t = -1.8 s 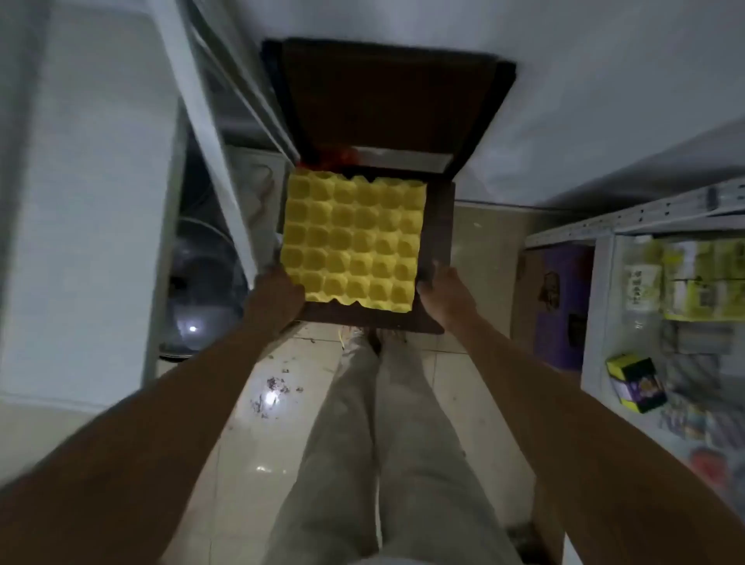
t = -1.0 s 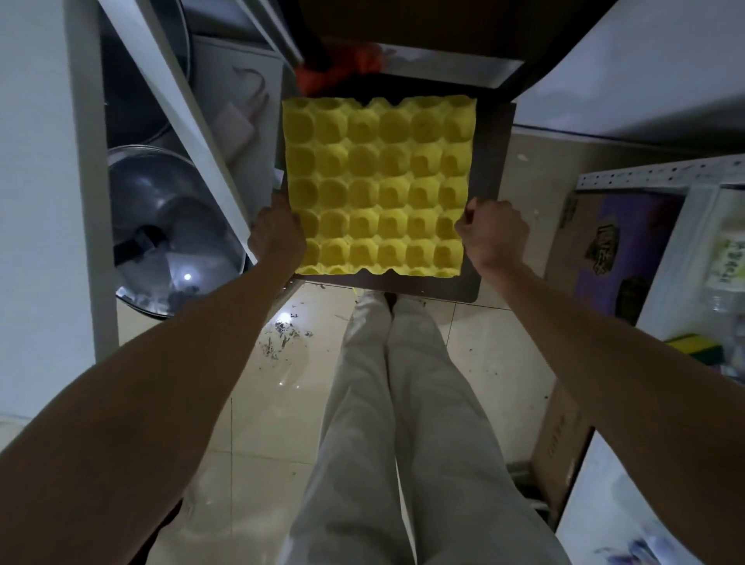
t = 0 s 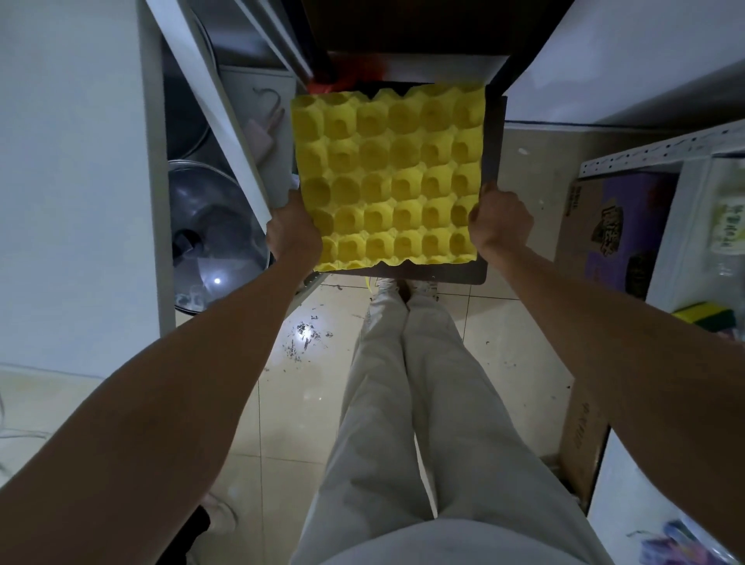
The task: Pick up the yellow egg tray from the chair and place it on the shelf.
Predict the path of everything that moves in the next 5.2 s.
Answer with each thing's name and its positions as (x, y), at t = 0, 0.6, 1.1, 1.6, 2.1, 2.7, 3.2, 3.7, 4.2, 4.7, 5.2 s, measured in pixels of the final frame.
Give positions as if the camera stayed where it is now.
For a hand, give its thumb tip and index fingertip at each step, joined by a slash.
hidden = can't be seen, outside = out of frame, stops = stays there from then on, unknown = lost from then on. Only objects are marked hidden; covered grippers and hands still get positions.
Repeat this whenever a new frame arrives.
yellow egg tray: (390, 178) (465, 163) outside outside outside outside outside outside outside stops
left hand: (299, 212)/(294, 202) (321, 185)/(321, 165) outside/(723, 316) outside outside unknown
right hand: (486, 207)/(489, 203) (590, 223)/(585, 219) outside outside outside outside outside outside outside outside outside

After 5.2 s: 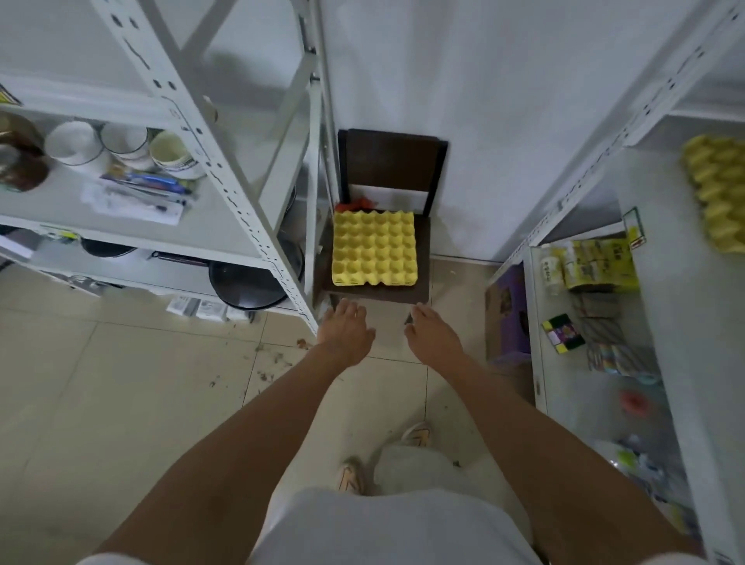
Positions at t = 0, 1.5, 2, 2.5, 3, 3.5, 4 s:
yellow egg tray: (374, 247) (377, 253) (377, 249) (378, 246) (393, 228) (484, 243) (548, 352)
left hand: (371, 326)/(358, 307) (332, 251)/(332, 238) (333, 250)/(331, 241) (333, 239)/(331, 241) (346, 217)/(343, 221) (443, 191)/(437, 194) (529, 263)/(511, 265)
right hand: (412, 323)/(416, 310) (419, 256)/(419, 255) (419, 249)/(419, 250) (424, 246)/(424, 245) (440, 242)/(441, 242) (517, 305)/(518, 299) (558, 448)/(568, 450)

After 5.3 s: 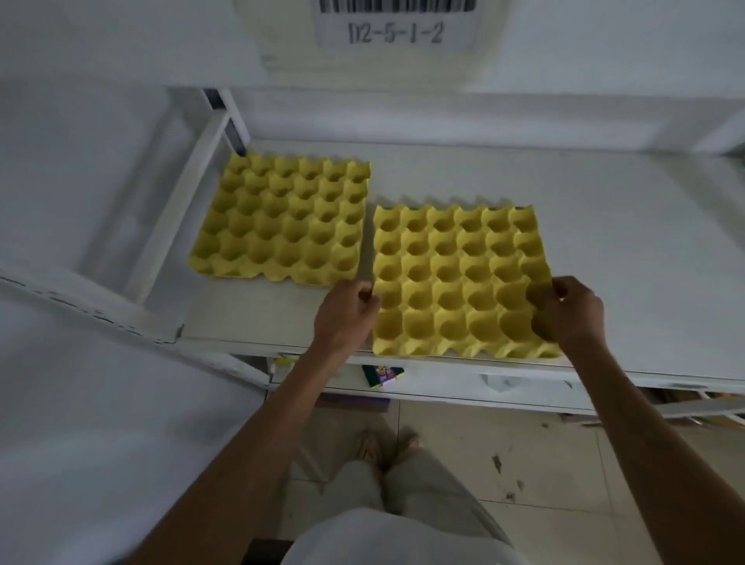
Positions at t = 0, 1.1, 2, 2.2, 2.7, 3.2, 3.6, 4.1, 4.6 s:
yellow egg tray: (462, 280) (443, 182) (451, 190) stops
left hand: (377, 294)/(374, 291) (334, 259)/(331, 225) outside outside outside outside outside outside outside
right hand: (542, 291)/(544, 285) (444, 213)/(447, 188) (336, 507)/(306, 457) outside outside outside outside outside outside

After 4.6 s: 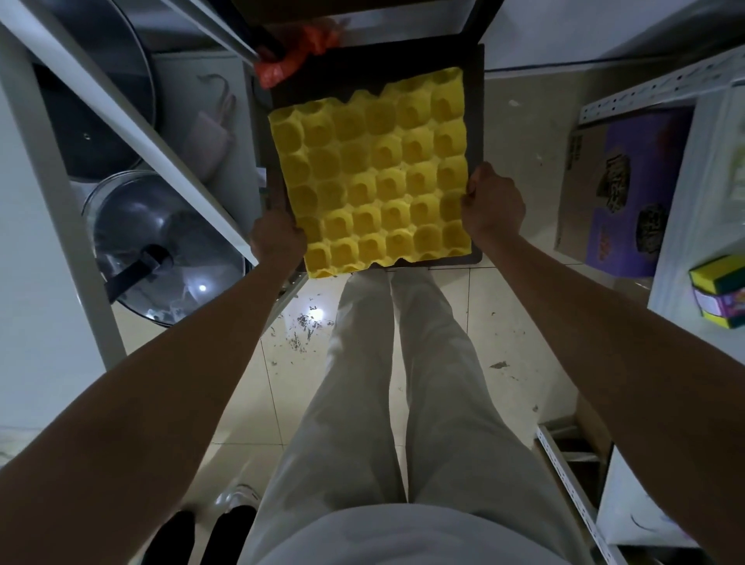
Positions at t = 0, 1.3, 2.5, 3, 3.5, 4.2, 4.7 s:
yellow egg tray: (372, 175) (585, 414) outside outside outside outside outside
left hand: (291, 229)/(290, 231) (499, 373)/(503, 367) outside outside outside outside outside
right hand: (479, 190)/(479, 186) (606, 537)/(631, 559) outside outside outside outside outside

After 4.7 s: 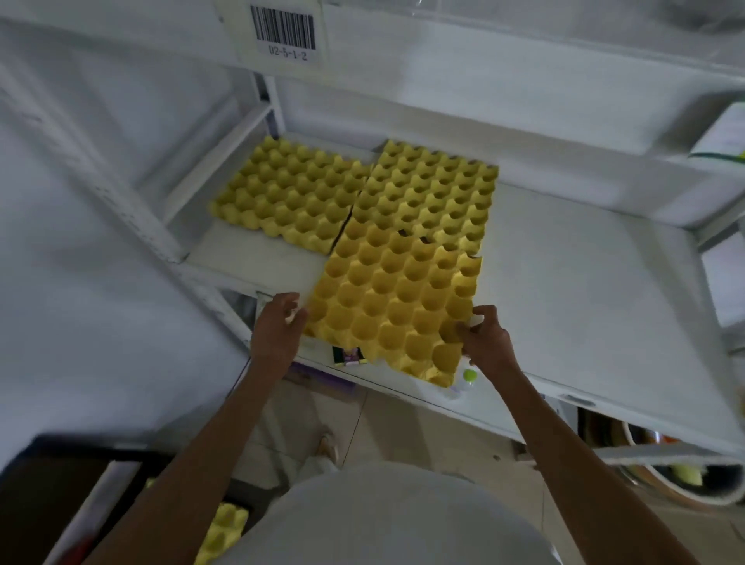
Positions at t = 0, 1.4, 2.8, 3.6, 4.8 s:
yellow egg tray: (393, 298) (378, 296) stops
yellow egg tray: (221, 530) (221, 530) (180, 557) outside outside
left hand: (306, 308)/(298, 297) outside outside outside outside
right hand: (456, 322)/(472, 314) outside (199, 508)/(204, 502) (195, 502)/(200, 509) (185, 491)/(196, 500)

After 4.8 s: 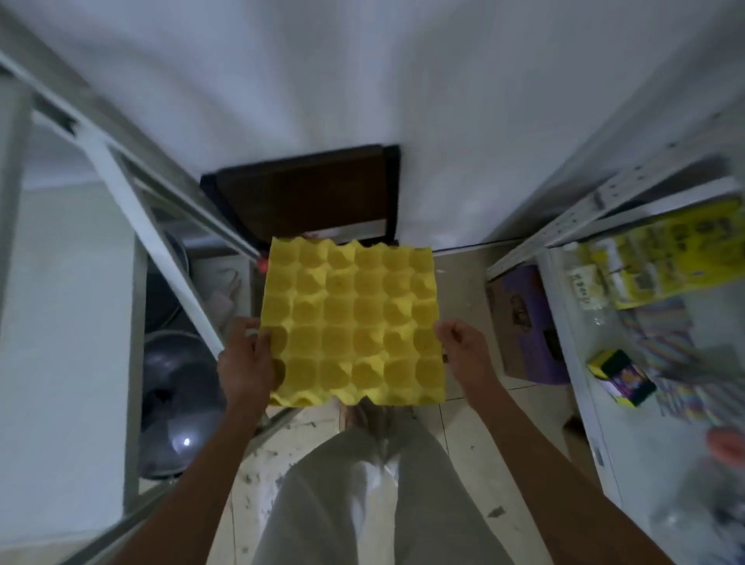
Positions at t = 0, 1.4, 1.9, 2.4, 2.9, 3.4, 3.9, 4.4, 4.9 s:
yellow egg tray: (352, 323) hidden hidden outside outside outside hidden hidden hidden
left hand: (262, 331)/(260, 330) outside outside outside outside outside outside outside outside

